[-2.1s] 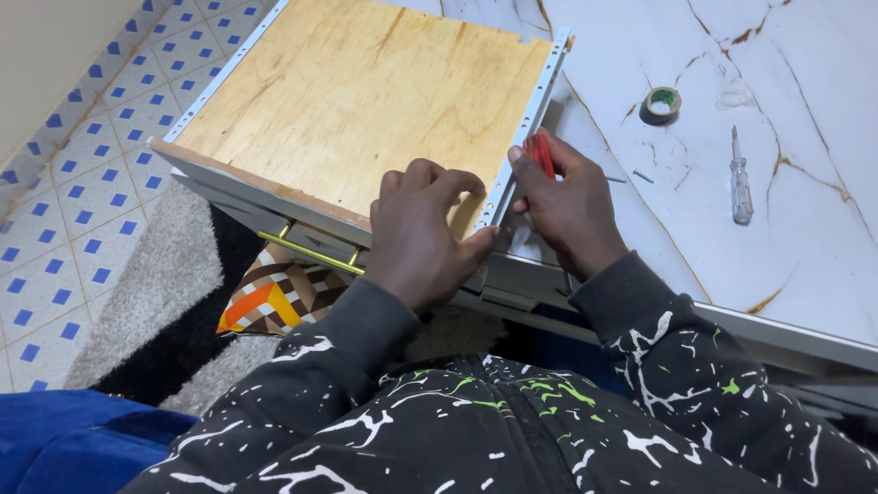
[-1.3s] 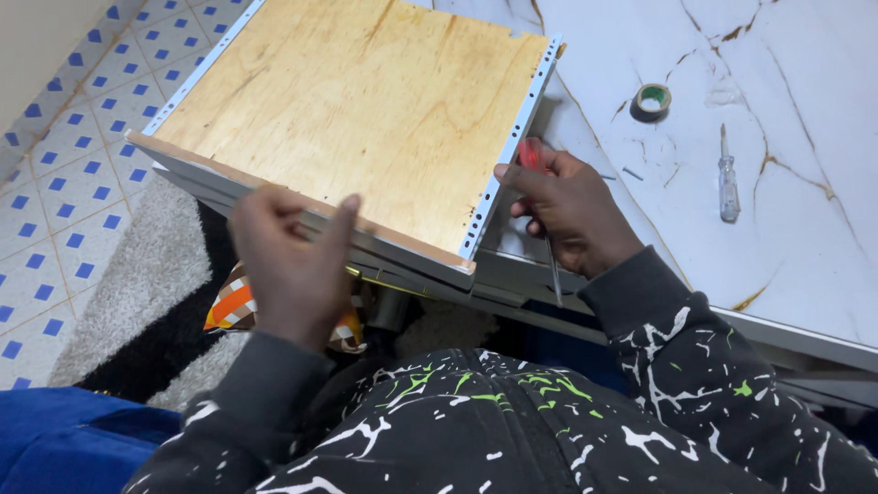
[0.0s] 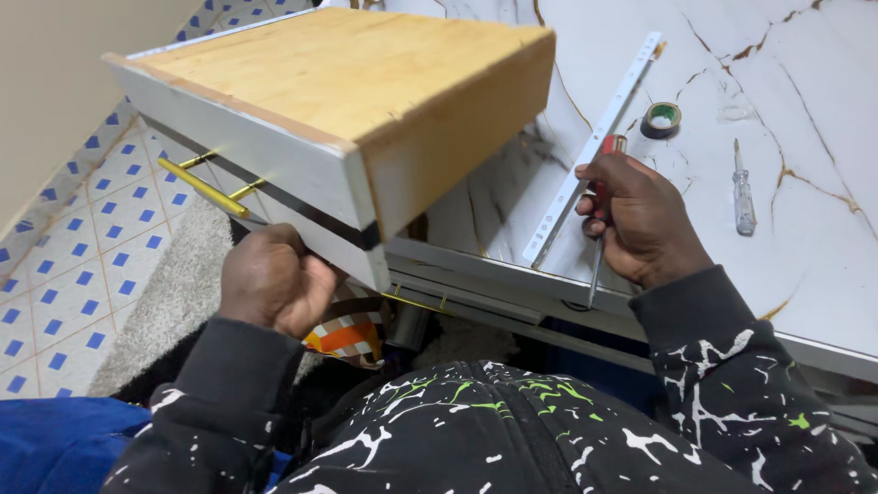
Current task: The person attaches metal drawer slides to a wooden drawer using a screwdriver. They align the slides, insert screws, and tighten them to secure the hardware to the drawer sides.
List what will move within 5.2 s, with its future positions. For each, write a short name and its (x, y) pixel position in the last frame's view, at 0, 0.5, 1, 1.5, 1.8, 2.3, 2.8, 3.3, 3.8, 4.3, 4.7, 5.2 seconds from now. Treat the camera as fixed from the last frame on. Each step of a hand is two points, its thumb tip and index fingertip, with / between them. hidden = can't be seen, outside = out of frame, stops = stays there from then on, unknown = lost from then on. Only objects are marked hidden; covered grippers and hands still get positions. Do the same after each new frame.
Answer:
wooden drawer with gold handle: (336, 117) (273, 27) (276, 24) outside (347, 68) (340, 131) (332, 126) (332, 126) (298, 110) stops
white metal drawer slide: (594, 148) (572, 148) (572, 145) (611, 145) (684, 148) (761, 161) (693, 213) (574, 202) (495, 193) (427, 203) (414, 201) (427, 185)
red-handled screwdriver: (605, 192) (583, 196) (581, 195) (619, 198) (682, 205) (759, 223) (678, 262) (569, 244) (496, 229) (467, 235) (567, 214) (571, 164)
left hand: (279, 224)/(309, 206) (78, 89)/(115, 75) outside (160, 20)/(201, 20) (197, 109)/(252, 110) (236, 197)/(258, 181) (234, 212)/(260, 203) (215, 220)/(239, 216) (351, 224)/(334, 198) (349, 235)/(347, 223) (342, 237)/(335, 224) (343, 220)/(333, 213)
right hand: (590, 164)/(584, 171) (565, 164)/(564, 169) (564, 165)/(565, 168) (604, 166)/(601, 171) (675, 164)/(670, 171) (749, 183)/(741, 186) (657, 231)/(658, 234) (542, 218)/(553, 221) (457, 213)/(469, 202) (428, 223)/(433, 217) (527, 192)/(548, 167) (529, 158)/(541, 141)

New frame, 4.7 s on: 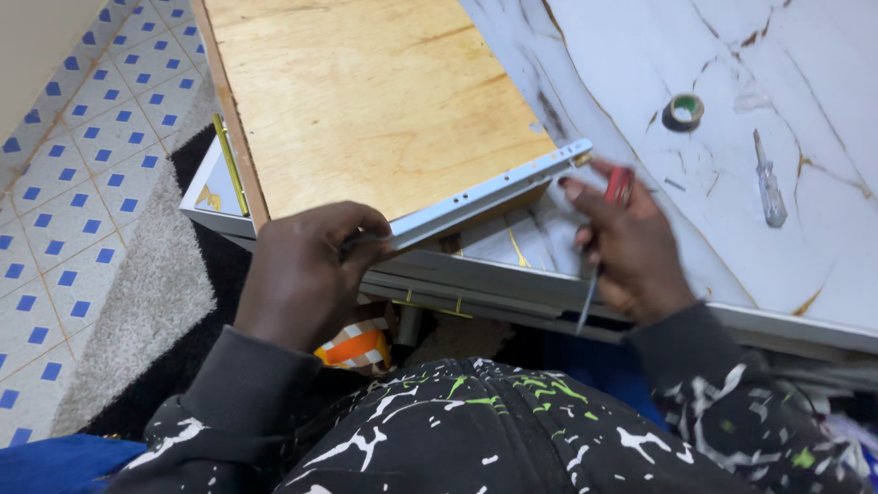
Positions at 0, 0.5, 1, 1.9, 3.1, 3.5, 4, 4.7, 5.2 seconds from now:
wooden drawer with gold handle: (370, 113) (370, 113) (370, 113) (370, 113) (370, 113) (361, 114) (377, 122) (383, 127) (400, 131)
white metal drawer slide: (460, 204) (473, 187) (446, 192) (446, 188) (432, 196) (435, 190) (429, 223) (431, 241) (426, 238)
red-handled screwdriver: (610, 213) (619, 162) (590, 166) (575, 167) (624, 183) (567, 155) (589, 210) (610, 211) (608, 227)
left hand: (395, 246)/(385, 232) (388, 227)/(378, 219) (356, 227)/(353, 224) (431, 209)/(429, 191) (432, 210)/(425, 202) (411, 206)/(424, 193) (407, 232)/(418, 224) (415, 253)/(420, 241) (375, 256)/(365, 247)
right hand: (573, 192)/(585, 166) (575, 157)/(584, 139) (549, 151)/(555, 151) (542, 153)/(547, 159) (586, 176)/(579, 177) (525, 116)/(536, 144) (538, 159)/(540, 188) (554, 208)/(559, 183) (552, 229)/(567, 208)

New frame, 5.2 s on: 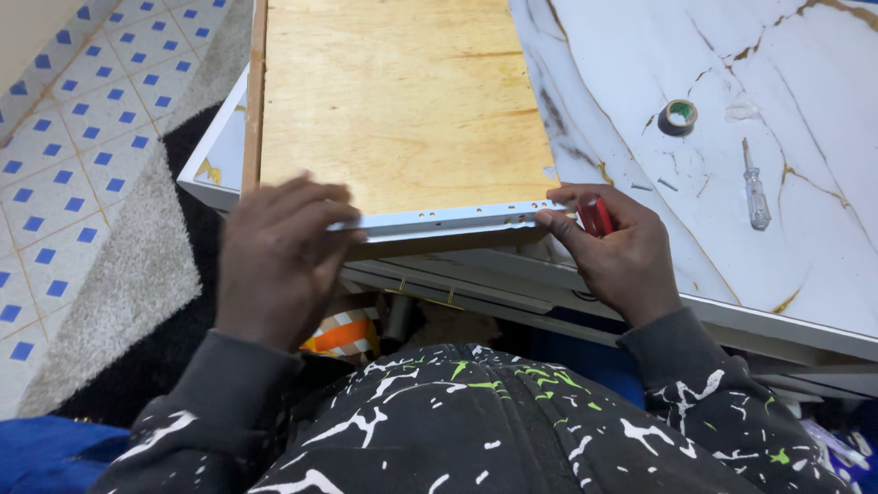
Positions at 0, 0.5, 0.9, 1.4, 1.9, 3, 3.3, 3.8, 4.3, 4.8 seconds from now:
red-handled screwdriver: (595, 220) (598, 226) (596, 231) (599, 234) (603, 229) (608, 233) (609, 220) (624, 219) (619, 230) (623, 229)
left hand: (366, 239)/(356, 229) (314, 244)/(260, 160) (308, 240)/(263, 163) (315, 241)/(316, 190) (310, 238)/(317, 197) (311, 243)/(302, 184) (302, 236)/(298, 194) (304, 237)/(302, 205) (315, 240)/(307, 214) (316, 246)/(288, 210)
right hand: (542, 219)/(556, 200) (545, 222)/(568, 214) (545, 229)/(565, 222) (555, 223)/(565, 202) (558, 217)/(576, 202) (559, 218)/(586, 219) (559, 214)/(579, 208) (568, 216)/(589, 192) stops

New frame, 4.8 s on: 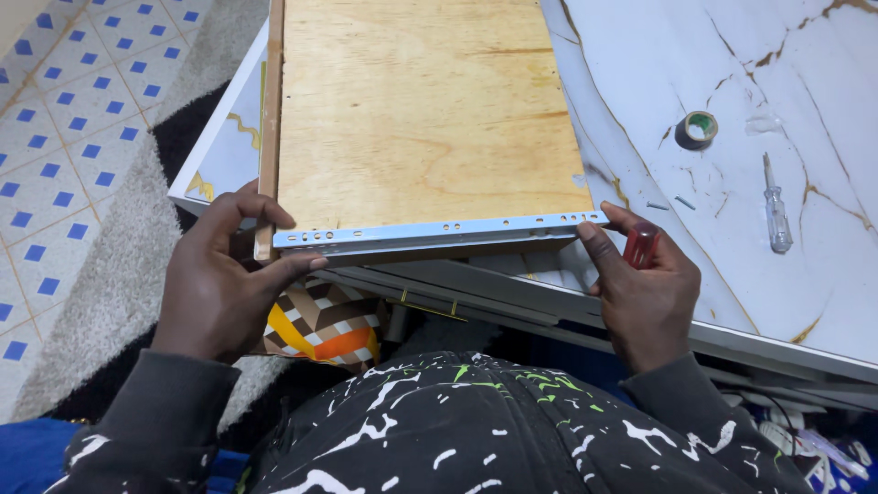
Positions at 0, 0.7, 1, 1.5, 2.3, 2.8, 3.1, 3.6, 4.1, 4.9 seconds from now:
white metal drawer slide: (440, 233) (446, 229) (451, 228) (450, 228) (448, 230) (443, 236) (435, 247) (402, 249) (491, 233) (434, 231)
red-handled screwdriver: (639, 248) (629, 240) (635, 241) (639, 241) (680, 191) (709, 160) (647, 108) (417, 220) (364, 245) (389, 277)
small metal screw: (657, 206) (657, 206) hidden hidden hidden hidden (537, 154) (299, 248) (252, 248) (286, 243)
left hand: (321, 260)/(293, 222) (313, 249)/(290, 222) (324, 252)/(299, 215) (339, 241)/(320, 240) (335, 245)/(319, 231) (331, 250)/(316, 235) (328, 261)/(313, 243) (340, 264)/(319, 244) (338, 262)/(321, 245) (346, 256)/(326, 239)
right hand: (585, 230)/(601, 213) (586, 224)/(605, 212) (588, 226)/(613, 199) (593, 224)/(611, 198) (660, 214)/(662, 210) (681, 184)/(686, 179) (578, 131)/(577, 144) (356, 238)/(371, 231) (340, 253)/(336, 246) (355, 259)/(369, 261)

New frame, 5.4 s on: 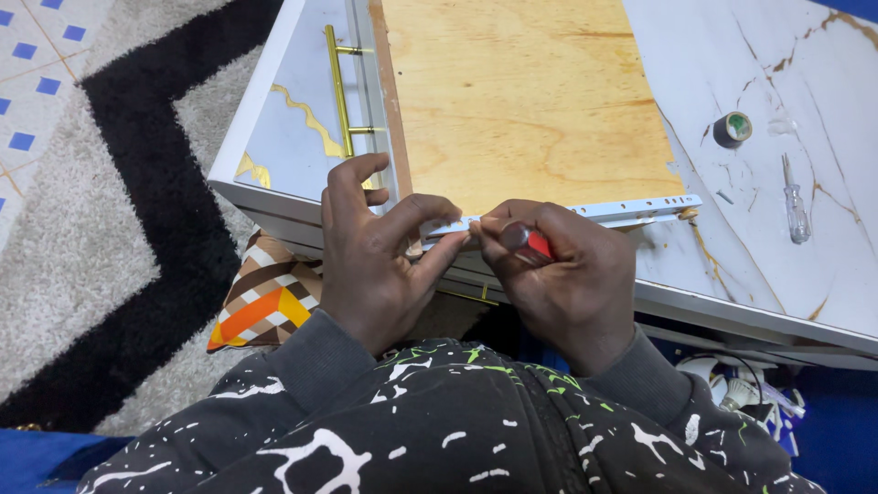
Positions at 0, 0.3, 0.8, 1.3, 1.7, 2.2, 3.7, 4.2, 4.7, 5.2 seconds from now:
white metal drawer slide: (576, 214) (606, 211) (628, 216) (617, 221) (607, 225) (524, 234) (514, 235) (531, 234) (544, 234) (546, 234)
red-handled screwdriver: (527, 243) (514, 224) (505, 211) (528, 212) (518, 206) (561, 224) (605, 130) (592, 135) (580, 118) (596, 106)
left hand: (462, 239)/(443, 216) (464, 240)/(438, 210) (460, 243)/(441, 208) (457, 243)/(448, 219) (471, 249)/(455, 218) (468, 240)/(453, 231) (469, 237)/(459, 232) stops
right hand: (484, 234)/(493, 228) (482, 232)/(494, 226) (478, 221)/(489, 218) (472, 231)/(479, 212) (466, 234)/(495, 199) (597, 118)/(564, 131) (763, 63)/(612, 66) (694, 29)/(622, 21) (572, 64)/(579, 7) (576, 111)/(593, 20)

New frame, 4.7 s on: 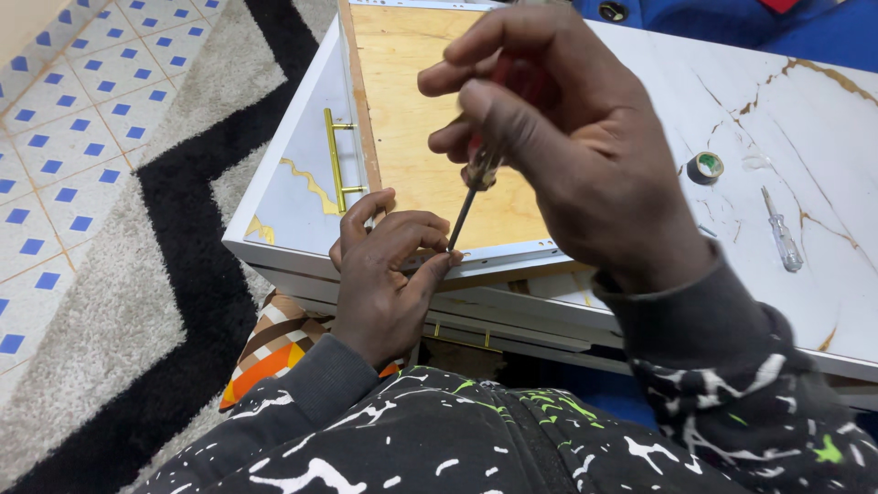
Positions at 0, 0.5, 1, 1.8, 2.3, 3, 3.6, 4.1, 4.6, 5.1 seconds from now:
white metal drawer slide: (521, 252) (523, 253) (524, 254) (533, 253) (525, 255) (533, 251) (506, 252) (490, 248) (484, 251) (475, 253)
red-handled screwdriver: (491, 144) (511, 135) (517, 140) (534, 163) (517, 157) (535, 166) (538, 155) (518, 148) (516, 161) (538, 134)
left hand: (455, 262)/(447, 258) (455, 262)/(448, 253) (455, 264)/(446, 257) (459, 270)/(445, 258) (454, 270)/(441, 261) (457, 267)/(444, 260) (460, 263)/(443, 255) (453, 258)/(441, 248) stops
right hand: (471, 106)/(478, 66) (494, 140)/(497, 73) (485, 83)/(503, 66) (535, 135)/(516, 81) (505, 166)/(493, 107) (491, 136)/(502, 111) (467, 145)/(516, 85) (492, 171)/(534, 86) (499, 166)/(519, 83) (499, 145)/(534, 45)

